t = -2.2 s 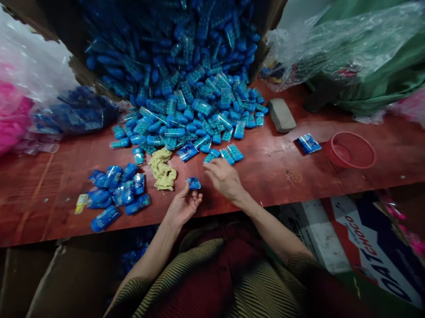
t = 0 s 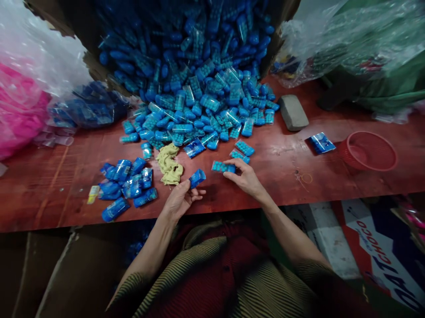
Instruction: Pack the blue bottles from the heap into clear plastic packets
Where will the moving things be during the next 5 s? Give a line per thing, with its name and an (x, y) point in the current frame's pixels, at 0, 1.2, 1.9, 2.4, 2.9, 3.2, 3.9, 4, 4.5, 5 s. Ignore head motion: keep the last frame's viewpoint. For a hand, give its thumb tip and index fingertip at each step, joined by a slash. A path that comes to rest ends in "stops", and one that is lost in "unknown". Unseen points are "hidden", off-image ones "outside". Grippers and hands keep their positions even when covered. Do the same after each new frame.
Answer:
blue bottle: (224, 167) (217, 181) (213, 183) (205, 181) (206, 179) (204, 179) (205, 177) (206, 177) (207, 182) (211, 185)
blue printed plastic packet: (197, 178) (200, 181) (202, 183) (192, 179) (191, 177) (192, 172) (198, 173) (200, 173) (204, 179) (209, 183)
left hand: (193, 179)/(194, 186) (194, 183)/(195, 189) (197, 182)/(194, 184) (198, 175)/(197, 173) (200, 174)/(202, 171) (203, 172)/(205, 172) (207, 174)/(209, 177) (209, 175)/(210, 178) (209, 181)/(210, 178) (214, 184)/(218, 185)
right hand: (223, 173)/(221, 165) (220, 189)/(215, 177) (215, 191)/(213, 180) (208, 189)/(202, 178) (209, 184)/(213, 176) (207, 186)/(214, 181) (210, 184)/(217, 180) (210, 184)/(216, 179) (208, 201)/(212, 162) (213, 204)/(212, 165)

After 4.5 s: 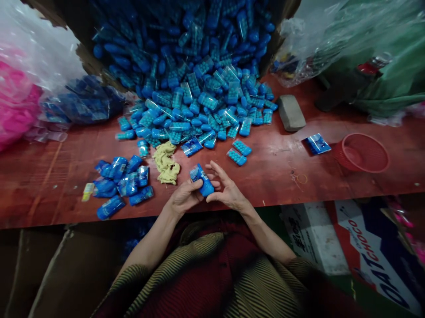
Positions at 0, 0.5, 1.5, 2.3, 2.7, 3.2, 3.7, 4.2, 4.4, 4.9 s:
blue bottle: (204, 181) (208, 185) (204, 184) (205, 183) (144, 175) (134, 164) stops
blue printed plastic packet: (201, 178) (206, 182) (202, 183) (203, 182) (144, 175) (134, 164) stops
stack of blue printed packets: (191, 147) (191, 147) (191, 147) (191, 147) (191, 147) (188, 145) (191, 155) (194, 154) (196, 154) (198, 157)
crumpled yellow cloth: (165, 163) (165, 163) (165, 163) (165, 163) (165, 163) (164, 156) (161, 154) (163, 160) stops
left hand: (205, 181)/(207, 178) (211, 184)/(214, 185) (213, 188)/(218, 185) (213, 187)/(217, 186) (141, 177)/(156, 173) (182, 177)/(175, 164) (179, 167)/(177, 157) (192, 162)/(191, 155) (193, 162)/(193, 156) (191, 156)/(193, 164)
right hand: (204, 201)/(209, 162) (209, 204)/(209, 165) (209, 203)/(205, 172) (209, 196)/(203, 175) (209, 182)/(203, 173) (186, 159)/(180, 152) (196, 155)/(193, 149) (197, 163)/(199, 154) (198, 164)/(200, 156) (200, 158)/(197, 152)

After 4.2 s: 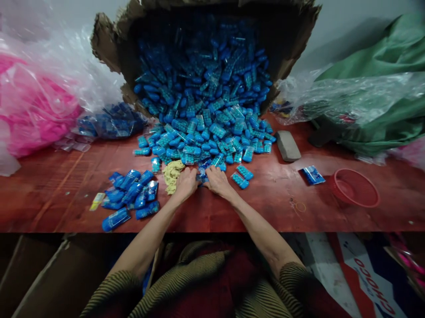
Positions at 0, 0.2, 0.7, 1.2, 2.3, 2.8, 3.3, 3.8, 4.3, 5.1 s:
left hand: (199, 181)/(198, 175) (200, 181)/(199, 175) (199, 175)/(200, 183) (203, 174)/(204, 186) (204, 190)/(207, 178) (206, 197)/(207, 189) (202, 204)/(204, 199) (196, 193)/(195, 185) (176, 191)/(171, 179) (203, 202)/(202, 193)
right hand: (203, 182)/(206, 174) (203, 184)/(207, 176) (208, 179)/(205, 173) (205, 181)/(202, 180) (210, 184)/(208, 174) (213, 193)/(210, 189) (213, 193)/(211, 191) (211, 199)/(212, 196) (180, 184)/(181, 177) (214, 193)/(215, 193)

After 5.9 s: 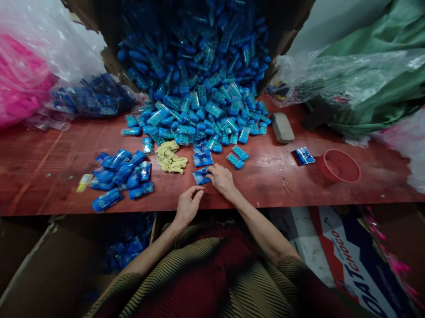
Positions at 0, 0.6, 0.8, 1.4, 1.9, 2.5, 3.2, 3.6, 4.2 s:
blue bottle: (235, 161) (235, 161) (235, 161) (235, 161) (235, 161) (229, 164) (218, 178) (218, 179) (216, 181)
left hand: (203, 192)/(205, 190) (203, 180)/(200, 180) (201, 179)/(198, 180) (200, 175)/(197, 175) (204, 175)/(203, 175) (197, 178)/(196, 181) stops
right hand: (206, 176)/(206, 173) (202, 181)/(203, 177) (204, 179)/(203, 176) (203, 176)/(202, 176) (208, 171)/(209, 179) (227, 167)/(229, 164) (217, 182)/(215, 172) (214, 182)/(213, 175) (213, 184)/(212, 177)

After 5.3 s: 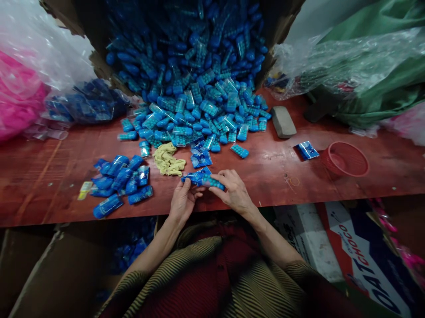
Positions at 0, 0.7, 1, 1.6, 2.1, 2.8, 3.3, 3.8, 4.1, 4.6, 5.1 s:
blue bottle: (213, 183) (210, 183) (201, 187) (204, 183) (206, 190) (207, 189) (205, 186) (206, 188) (204, 187) (177, 184) (155, 173)
blue printed plastic packet: (197, 178) (198, 178) (188, 181) (197, 177) (202, 184) (203, 185) (203, 185) (204, 187) (202, 185) (176, 184) (155, 173)
left hand: (192, 177)/(192, 179) (197, 178)/(197, 179) (197, 177)/(197, 178) (204, 180)/(208, 177) (208, 190)/(213, 186) (212, 193)/(218, 186) (212, 187)/(217, 187) (212, 191)/(218, 188) (212, 191)/(218, 189) (177, 181)/(189, 180) (196, 185)/(197, 184)
right hand: (211, 187)/(208, 176) (208, 189)/(206, 178) (202, 194)/(196, 183) (206, 194)/(208, 171) (212, 209)/(203, 168) (213, 206)/(203, 172) (207, 202)/(202, 173) (211, 205)/(205, 174) (208, 200)/(203, 175) (206, 197)/(201, 175) (205, 174)/(205, 174)

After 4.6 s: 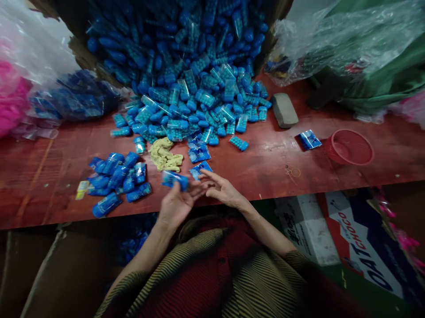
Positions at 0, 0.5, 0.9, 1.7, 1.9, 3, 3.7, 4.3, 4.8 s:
blue bottle: (175, 180) (152, 169) stops
blue bottle: (238, 143) (238, 143) (238, 143) (238, 143) (238, 143) (238, 143) (238, 143) (223, 165) (217, 171)
blue printed plastic packet: (174, 180) (152, 169) stops
blue printed plastic packet: (201, 170) (198, 170) (198, 171) (198, 173) (193, 180) (195, 171) (207, 168) (204, 170) (203, 171)
left hand: (174, 178)/(186, 176) (194, 180)/(195, 179) (187, 168)/(187, 169) (202, 169)/(201, 174) (198, 177)/(197, 181) (200, 169)/(198, 170) (202, 166)/(201, 172) (194, 170)/(197, 174) (192, 171)/(199, 173)
right hand: (205, 192)/(199, 170) (204, 169)/(204, 168) (204, 166)/(203, 164) (204, 163)/(201, 165) (204, 164)/(203, 163) (210, 162)/(208, 156) (223, 152)/(223, 153) (224, 170)/(221, 162) (220, 178)/(215, 169)

